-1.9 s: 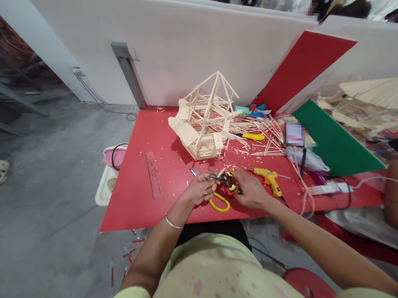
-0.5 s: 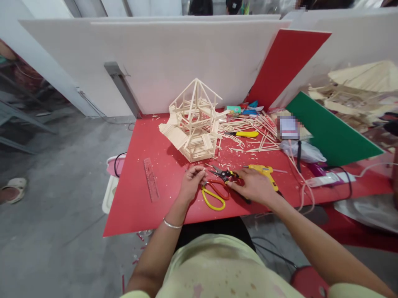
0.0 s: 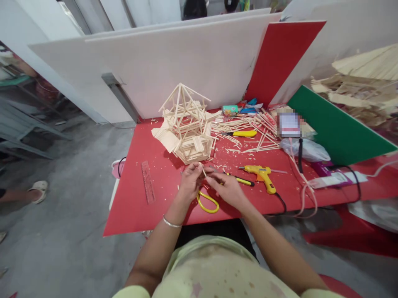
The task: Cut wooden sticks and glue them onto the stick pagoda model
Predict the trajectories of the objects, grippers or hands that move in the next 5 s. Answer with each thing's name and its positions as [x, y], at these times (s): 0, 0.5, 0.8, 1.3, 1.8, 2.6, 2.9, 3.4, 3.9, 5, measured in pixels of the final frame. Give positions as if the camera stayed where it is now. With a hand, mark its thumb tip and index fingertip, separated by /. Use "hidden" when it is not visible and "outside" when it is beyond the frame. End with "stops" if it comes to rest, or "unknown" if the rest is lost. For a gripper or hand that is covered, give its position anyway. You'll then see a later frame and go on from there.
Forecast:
yellow hot glue gun: [262, 174] [262, 174] [262, 174] [262, 174] [262, 174] [260, 173] [262, 150] [227, 121] [217, 126] [217, 123]
short wooden stick: [203, 171] [212, 149] [209, 142] [207, 140] [208, 139] [206, 139] [205, 139] [200, 138] stops
left hand: [202, 166]/[202, 168] [204, 152]/[206, 154] [204, 143]/[204, 145] [206, 142]/[205, 144] [206, 142]/[205, 144] [206, 141]/[205, 145] [207, 141]/[205, 145] [209, 144]/[207, 146] [212, 149]/[211, 153] [210, 146]/[209, 151]
right hand: [208, 179]/[206, 182] [211, 157]/[208, 159] [206, 148]/[203, 151] [207, 147]/[203, 154] [207, 149]/[203, 153] [265, 182]/[267, 178] [265, 161]/[267, 153] [226, 133]/[237, 121] [224, 134]/[227, 123] [225, 131]/[226, 121]

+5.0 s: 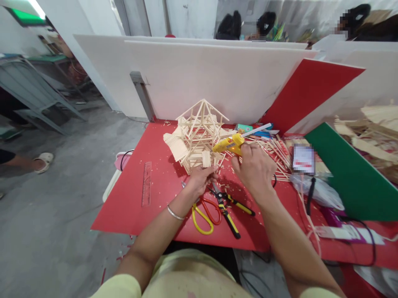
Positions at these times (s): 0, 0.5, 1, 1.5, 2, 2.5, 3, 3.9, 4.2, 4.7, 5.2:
yellow hot glue gun: [231, 144] [231, 145] [234, 144] [233, 146] [233, 146] [233, 146] [232, 146] [239, 149] [239, 154] [234, 154] [254, 171]
left hand: [219, 166]/[216, 170] [217, 163]/[214, 167] [216, 161]/[213, 163] [213, 162]/[211, 163] [212, 162]/[210, 163] [213, 164]/[211, 164] [213, 163]/[211, 164] [210, 160]/[215, 163] [203, 160]/[210, 162] [200, 163]/[205, 166] [198, 163]/[203, 167]
right hand: [238, 155]/[241, 145] [238, 155]/[240, 145] [239, 155]/[243, 145] [238, 156]/[243, 146] [238, 156]/[243, 146] [238, 156]/[242, 146] [238, 156]/[242, 146] [243, 162]/[249, 153] [238, 166]/[247, 160] [236, 166]/[246, 158] [251, 182]/[259, 183]

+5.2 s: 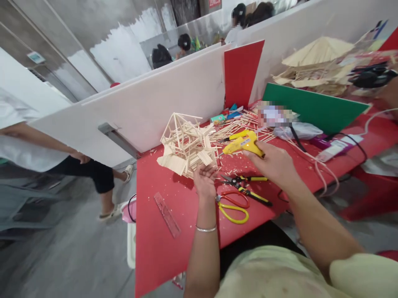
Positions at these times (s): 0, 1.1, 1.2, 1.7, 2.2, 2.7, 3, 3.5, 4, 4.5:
yellow hot glue gun: [244, 143] [263, 166] stops
short wooden stick: hidden hidden hidden [216, 170] [204, 173] [203, 170] [204, 169] [203, 169] [203, 168] [217, 177]
left hand: [199, 166]/[205, 167] [216, 169]/[217, 171] [216, 169]/[218, 171] [216, 171]/[218, 176] [199, 165]/[198, 171] [201, 160]/[199, 169] [202, 160]/[200, 168] [201, 159]/[199, 169] [201, 161]/[199, 170] [223, 181]/[218, 180]
right hand: [248, 153]/[254, 151] [233, 153]/[231, 152] [233, 153]/[231, 152] [227, 179]/[221, 178] [212, 180]/[206, 176] [209, 172]/[207, 172] [209, 172]/[206, 171] [208, 170]/[205, 170] [209, 172]/[205, 172] [240, 185]/[237, 182]

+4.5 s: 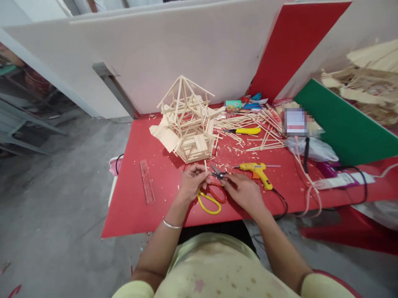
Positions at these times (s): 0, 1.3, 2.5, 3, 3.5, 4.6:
short wooden stick: [206, 166] [193, 185] [178, 188] [183, 187] [186, 188] [215, 168]
left hand: [209, 173]/[205, 170] [195, 188]/[198, 185] [180, 188]/[185, 191] [183, 188]/[187, 192] [186, 184]/[188, 185] [222, 168]/[219, 173]
right hand: [225, 182]/[224, 177] [210, 200]/[206, 187] [193, 209]/[196, 188] [196, 206]/[199, 195] [207, 199]/[207, 190] [226, 177]/[220, 177]

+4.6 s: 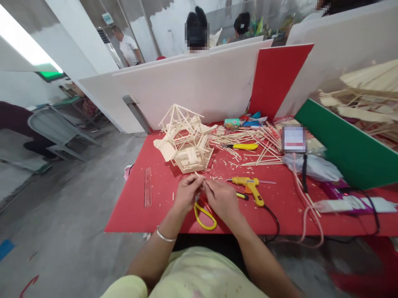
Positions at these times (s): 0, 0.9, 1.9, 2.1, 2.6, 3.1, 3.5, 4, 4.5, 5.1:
yellow hot glue gun: [250, 185] [255, 177] [208, 143] [205, 143] [204, 139] [197, 142] [204, 145] [244, 178] [234, 179] [234, 179]
scissors with red and yellow handles: [201, 210] [201, 210] [201, 210] [201, 210] [201, 210] [201, 210] [201, 210] [201, 210] [198, 203] [191, 203]
short wooden stick: [199, 176] [183, 162] [187, 155] [186, 155] [187, 155] [183, 158] [181, 161] [182, 173] [176, 183] [172, 188]
left hand: [202, 176]/[203, 181] [184, 160]/[186, 165] [187, 154]/[190, 161] [187, 154]/[190, 162] [187, 155]/[189, 162] [185, 156]/[188, 162] [183, 160]/[187, 163] [181, 177]/[184, 178] [174, 186]/[177, 187] [172, 193]/[175, 194]
right hand: [208, 185]/[205, 185] [253, 186]/[257, 184] [205, 155]/[215, 149] [206, 154]/[214, 146] [203, 150]/[215, 142] [202, 151]/[207, 143] [207, 156]/[218, 151] [242, 185]/[251, 184] [205, 210]/[203, 196] [182, 209]/[188, 192]

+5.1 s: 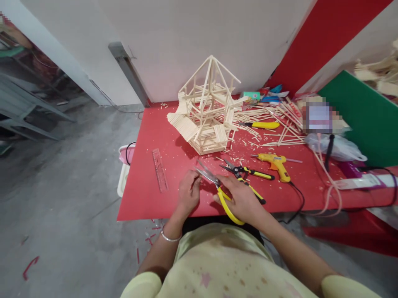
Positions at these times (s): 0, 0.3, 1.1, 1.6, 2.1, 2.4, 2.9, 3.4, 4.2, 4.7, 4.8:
short wooden stick: [198, 174] [198, 173] [197, 175] [198, 174] [198, 174] [199, 176] [199, 177] [201, 177] [199, 175] [211, 163] [215, 160]
left hand: [200, 179]/[203, 180] [199, 178]/[203, 179] [197, 180]/[202, 183] [197, 179]/[201, 184] [197, 179]/[201, 183] [197, 178]/[203, 178] [200, 180]/[199, 189] [200, 179]/[201, 181] [198, 176]/[200, 176] [211, 165]/[209, 167] [216, 162]/[213, 164]
right hand: [215, 196]/[215, 176] [214, 197]/[214, 177] [214, 198]/[213, 180] [215, 199]/[214, 180] [215, 198]/[215, 184] [216, 196]/[217, 182] [217, 199]/[217, 182] [217, 198]/[216, 181] [216, 193]/[219, 180] [232, 187]/[232, 177] [246, 180]/[246, 170]

